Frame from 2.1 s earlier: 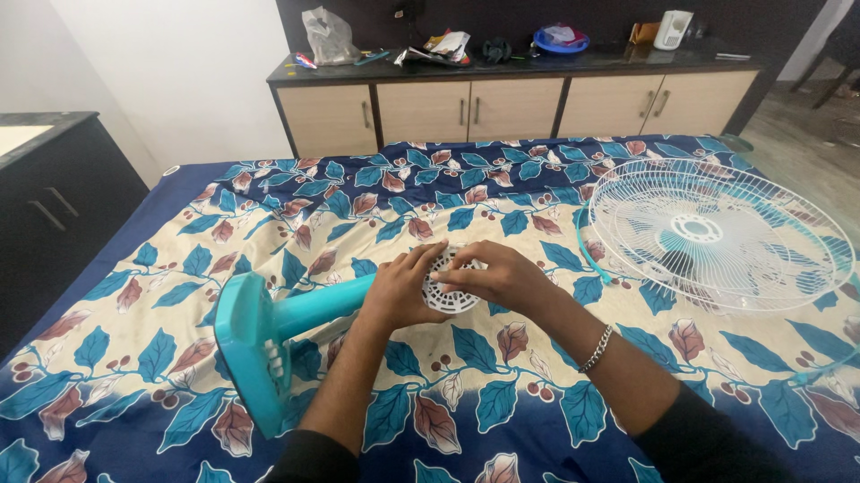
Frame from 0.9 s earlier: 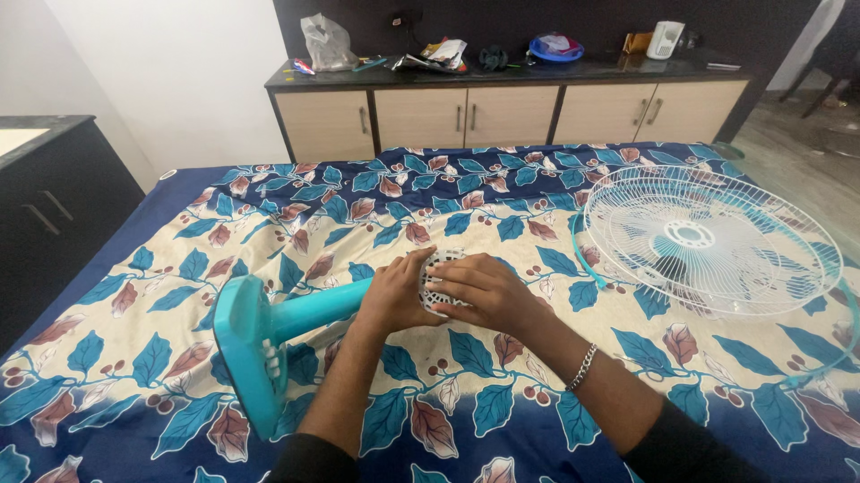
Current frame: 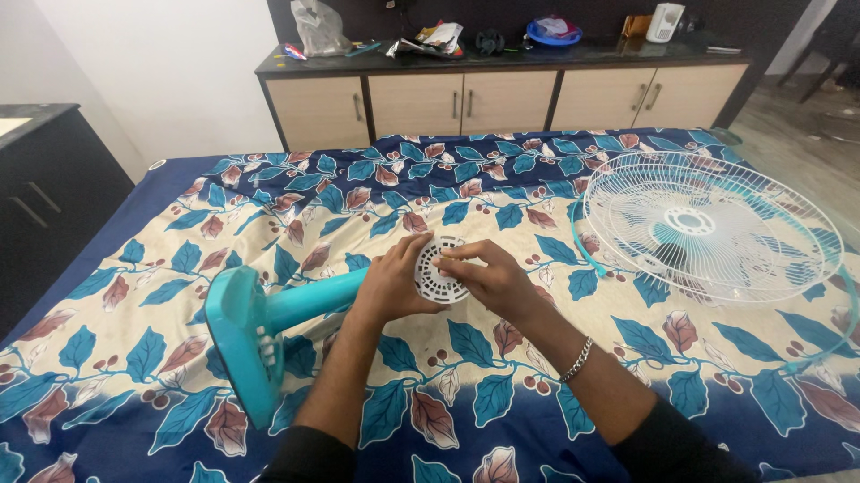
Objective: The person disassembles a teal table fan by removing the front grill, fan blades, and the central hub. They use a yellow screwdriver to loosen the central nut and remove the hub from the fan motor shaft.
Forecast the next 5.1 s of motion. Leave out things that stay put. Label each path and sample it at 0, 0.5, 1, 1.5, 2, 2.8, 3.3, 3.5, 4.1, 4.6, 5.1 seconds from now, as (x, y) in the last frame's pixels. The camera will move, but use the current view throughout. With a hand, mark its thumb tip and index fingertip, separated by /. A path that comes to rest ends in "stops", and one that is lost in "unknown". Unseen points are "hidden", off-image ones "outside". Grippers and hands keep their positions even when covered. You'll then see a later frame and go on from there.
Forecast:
right hand: (447, 280)/(438, 264) (454, 273)/(447, 255) (463, 270)/(450, 252) (455, 278)/(446, 260) (454, 275)/(447, 256) (463, 265)/(451, 244) (457, 272)/(448, 249) (454, 269)/(443, 249) (455, 270)/(445, 242) (449, 271)/(439, 244) (454, 264)/(442, 241)

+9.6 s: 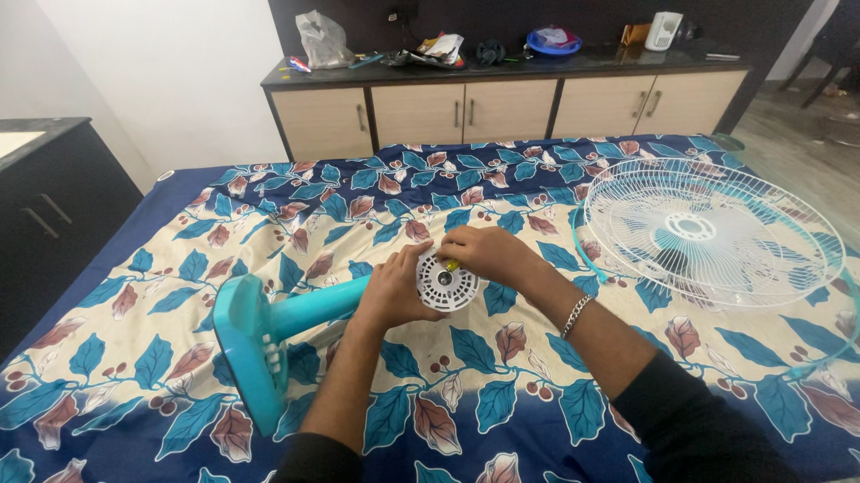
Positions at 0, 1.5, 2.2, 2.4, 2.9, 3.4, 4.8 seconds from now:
yellow screwdriver: (450, 264) (554, 292) (501, 271) (498, 271) (492, 272) (480, 276) (462, 288)
right hand: (455, 264)/(442, 254) (551, 305)/(541, 290) (494, 273)/(497, 266) (490, 275)/(494, 266) (483, 278)/(488, 267) (462, 282)/(468, 262) (463, 313)/(453, 296)

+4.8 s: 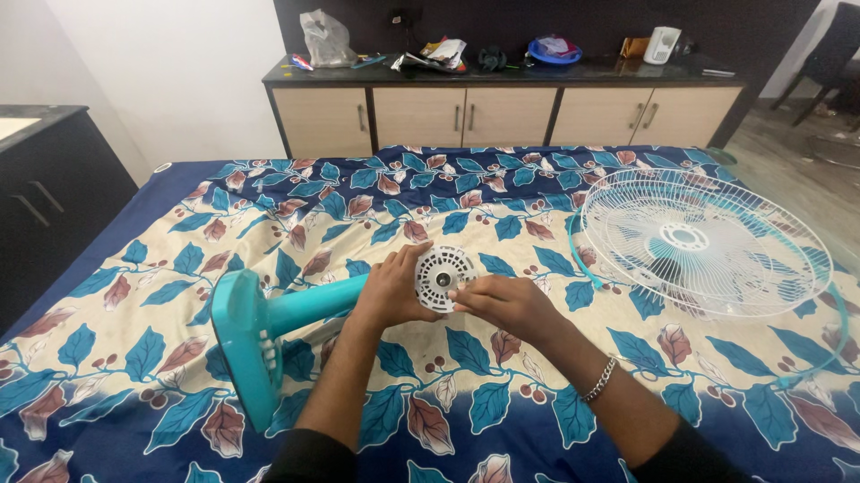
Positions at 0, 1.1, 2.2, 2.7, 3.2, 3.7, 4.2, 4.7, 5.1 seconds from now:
right hand: (463, 313)/(454, 296) (463, 306)/(457, 285) (469, 293)/(459, 276) (467, 301)/(452, 285) (465, 293)/(455, 273) (464, 294)/(455, 276) (462, 301)/(458, 276) (467, 293)/(451, 272) (464, 295)/(453, 279)

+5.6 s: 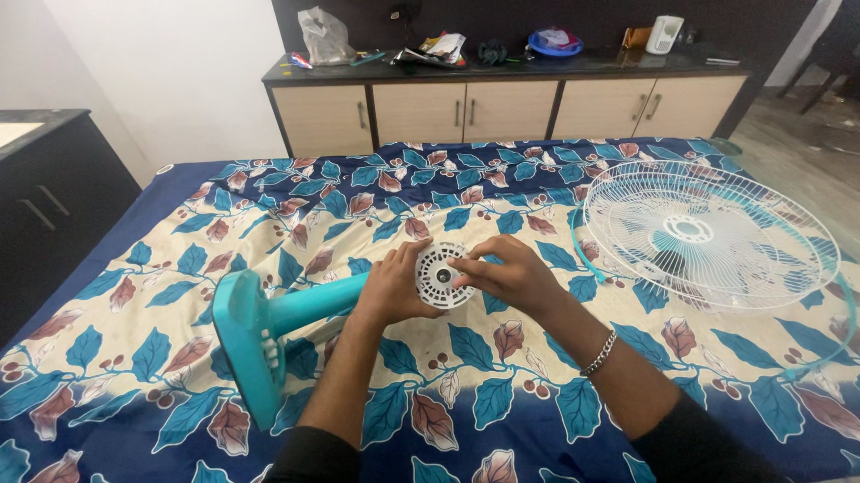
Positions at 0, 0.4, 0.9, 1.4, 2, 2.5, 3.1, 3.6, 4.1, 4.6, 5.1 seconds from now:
yellow screwdriver: (462, 272) (457, 275) (458, 270) (471, 277) (480, 278) (472, 269) (476, 275) (473, 280) (496, 254) (477, 264) (476, 264)
right hand: (461, 290)/(452, 266) (461, 289)/(443, 275) (472, 285)/(448, 278) (472, 291)/(473, 274) (475, 304)/(479, 282) (467, 283)/(464, 266) (476, 288)/(467, 266) (469, 291)/(470, 256) (478, 257)/(486, 247) (462, 275)/(472, 262) (462, 274)/(469, 262)

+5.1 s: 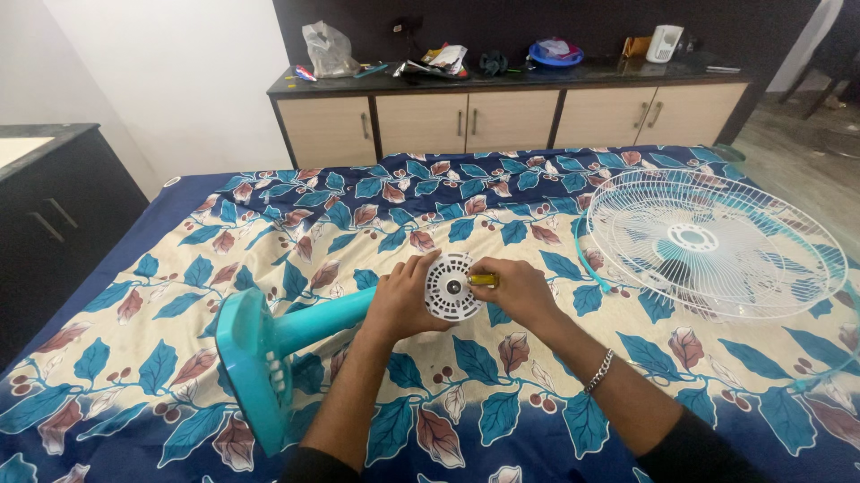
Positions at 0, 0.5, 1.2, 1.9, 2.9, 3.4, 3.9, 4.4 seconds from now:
yellow screwdriver: (481, 279) (482, 284) (554, 260) (565, 273) (492, 300) (481, 301) (465, 305) hidden
right hand: (467, 290)/(474, 276) (473, 295)/(471, 277) (537, 275)/(542, 270) (545, 280)/(547, 280) (487, 309)/(489, 291) (473, 315)/(478, 293) (451, 329)/(451, 309) (455, 332)/(440, 317)

